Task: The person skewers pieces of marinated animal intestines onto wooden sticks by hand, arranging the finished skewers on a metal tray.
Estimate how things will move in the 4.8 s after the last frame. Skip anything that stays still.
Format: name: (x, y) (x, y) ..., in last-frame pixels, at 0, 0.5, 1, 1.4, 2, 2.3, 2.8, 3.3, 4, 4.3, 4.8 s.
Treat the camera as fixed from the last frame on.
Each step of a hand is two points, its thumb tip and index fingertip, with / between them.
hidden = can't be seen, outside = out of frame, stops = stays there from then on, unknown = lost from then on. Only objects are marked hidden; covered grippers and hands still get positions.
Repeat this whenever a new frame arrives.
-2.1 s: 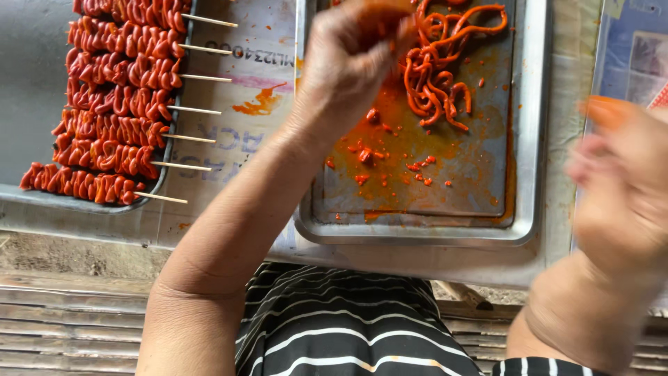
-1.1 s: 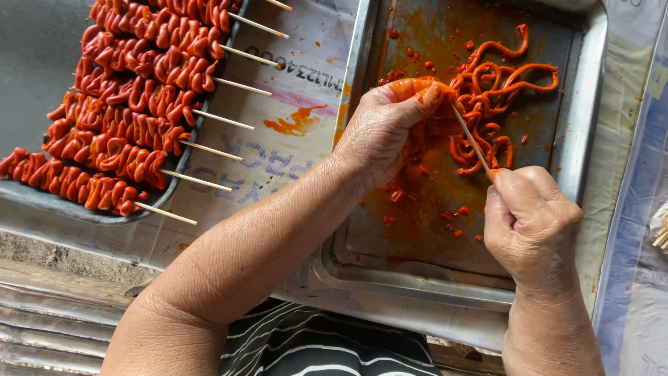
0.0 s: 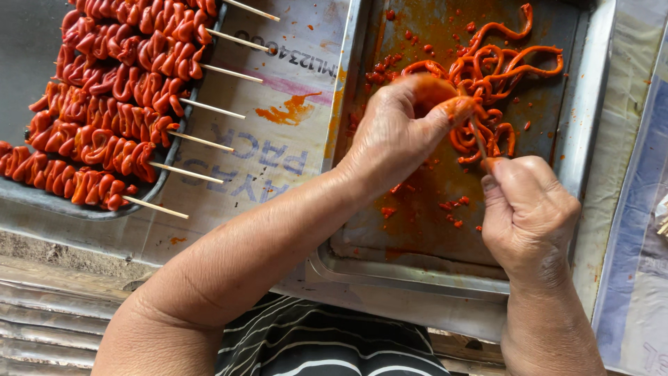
orange marinated intestine strand: (461, 113) (460, 111) (463, 119) (459, 116) (459, 118) (457, 119) (478, 109) (468, 115) (473, 120) (472, 114) (466, 112)
left hand: (464, 103)/(454, 106) (435, 83)/(445, 76) (444, 96)/(450, 84) (436, 104)/(452, 82) (444, 91)/(449, 78) (444, 101)/(452, 83) (446, 98)/(435, 97) (434, 85)/(447, 90) (454, 112)/(463, 105) (450, 105)/(464, 79) (440, 88)/(443, 81)
right hand: (489, 174)/(492, 170) (488, 175)/(489, 169) (500, 180)/(501, 175) (499, 180)/(502, 175) (501, 178)/(502, 175) (502, 179)/(500, 173) (505, 173)/(506, 166) (500, 178)/(501, 174) (509, 175)/(511, 168) (503, 180)/(508, 172) (503, 174)/(506, 174)

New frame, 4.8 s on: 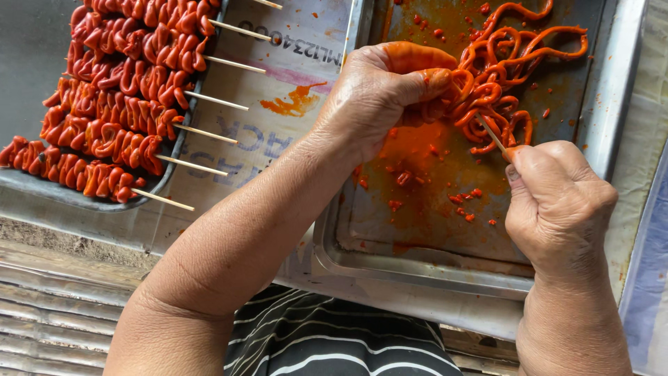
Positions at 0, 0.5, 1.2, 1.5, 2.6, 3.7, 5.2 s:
wooden skewer stick: (487, 127) (476, 132) (477, 134) (474, 132) (483, 130) (494, 130) (492, 133)
left hand: (448, 73)/(452, 66) (451, 82)/(451, 68) (449, 82)/(453, 71) (466, 94)/(470, 84) (443, 75)/(447, 65) (455, 90)/(467, 70) (446, 77)/(445, 101)
right hand: (514, 163)/(516, 162) (509, 167)/(508, 159) (505, 167)/(506, 164) (503, 168)/(501, 165) (509, 165)/(511, 163) (510, 163)/(516, 162) (505, 163)/(510, 161)

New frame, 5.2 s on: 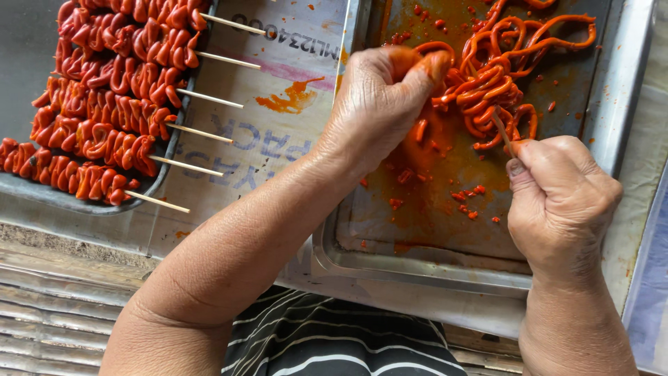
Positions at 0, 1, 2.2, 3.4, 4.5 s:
wooden skewer stick: (499, 124) (492, 130) (488, 128) (484, 134) outside
orange marinated intestine strand: (480, 91) (480, 98) (472, 98) (480, 102) outside
left hand: (450, 65)/(449, 90) (448, 76)/(455, 71) (442, 61)/(447, 52) (469, 91)/(483, 80) (501, 136)/(502, 134)
right hand: (512, 156)/(517, 154) (516, 164)/(516, 159) (509, 157)/(513, 159) (503, 159)/(502, 158) outside

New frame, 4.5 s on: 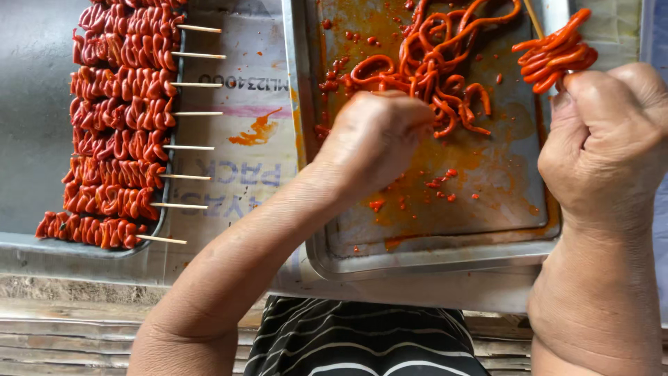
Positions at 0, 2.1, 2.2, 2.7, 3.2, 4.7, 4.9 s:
wooden skewer stick: (543, 42) (552, 45) (534, 56) (418, 93) (411, 92) (416, 95) (419, 95)
orange marinated intestine strand: (554, 54) (557, 60) (537, 71) (451, 119) (444, 118) (439, 119) (448, 116)
long orange marinated intestine strand: (454, 37) (431, 31) (420, 28) (380, 87) (382, 83) (393, 68) (400, 65)
left hand: (415, 124)/(417, 122) (412, 6)/(406, 32) (402, 16)/(401, 33) (340, 47)/(356, 42) (344, 46)/(357, 45) (347, 47)/(366, 40) (364, 55)/(381, 52)
right hand: (577, 110)/(566, 101) (558, 106)/(549, 115) (539, 114)/(535, 121) (476, 140)/(467, 138) (471, 140)/(464, 138) (456, 137)/(458, 138) (459, 135)/(462, 133)

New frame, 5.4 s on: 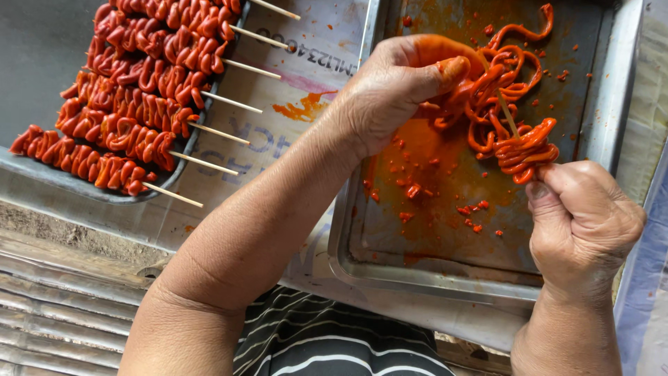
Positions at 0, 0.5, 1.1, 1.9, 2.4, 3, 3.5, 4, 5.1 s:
wooden skewer stick: (509, 119) (495, 123) (494, 124) (491, 124) (496, 124) (505, 120) (494, 123) (489, 126) (491, 127)
orange marinated intestine strand: (526, 150) (519, 155) (519, 156) (512, 156) (519, 152) (520, 156) (516, 156) stops
long orange marinated intestine strand: (470, 89) (465, 85) (463, 88) (475, 84) (477, 82) (488, 76) (476, 87) (469, 92) (475, 94)
left hand: (465, 72)/(479, 66) (451, 50)/(461, 40) (452, 55)/(451, 32) (450, 53)/(463, 53) (457, 60)/(465, 58) (476, 69)/(493, 45) (450, 56)/(455, 41) (454, 63)/(456, 49) (454, 56)/(458, 39)

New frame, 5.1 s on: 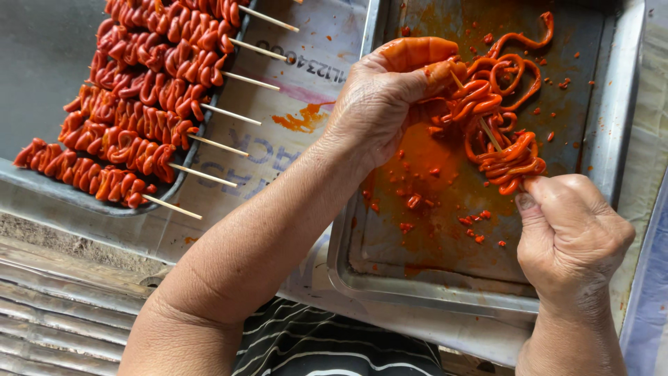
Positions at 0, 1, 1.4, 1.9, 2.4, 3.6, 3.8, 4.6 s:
wooden skewer stick: (488, 133) (502, 136) (503, 133) (514, 129) (488, 135) (539, 121) (507, 128) (513, 129)
orange marinated intestine strand: (511, 163) (523, 164) (519, 163) (530, 158) (512, 162) (551, 154) (523, 156) (528, 156)
long orange marinated intestine strand: (472, 100) (487, 96) (486, 91) (489, 88) (466, 103) (516, 77) (493, 84) (498, 92)
left hand: (449, 63)/(453, 46) (469, 83)/(477, 58) (472, 85)/(480, 57) (459, 82)/(468, 64) (449, 72)/(450, 56) (457, 52)/(469, 49) (466, 65)/(490, 49) (460, 77)/(466, 106)
right hand: (525, 187)/(528, 187) (532, 193)/(537, 193) (529, 190)/(532, 195) (537, 193)/(538, 191) (527, 192)/(530, 188) (556, 184)/(558, 184) (534, 182)/(540, 180) (534, 184)/(538, 183)

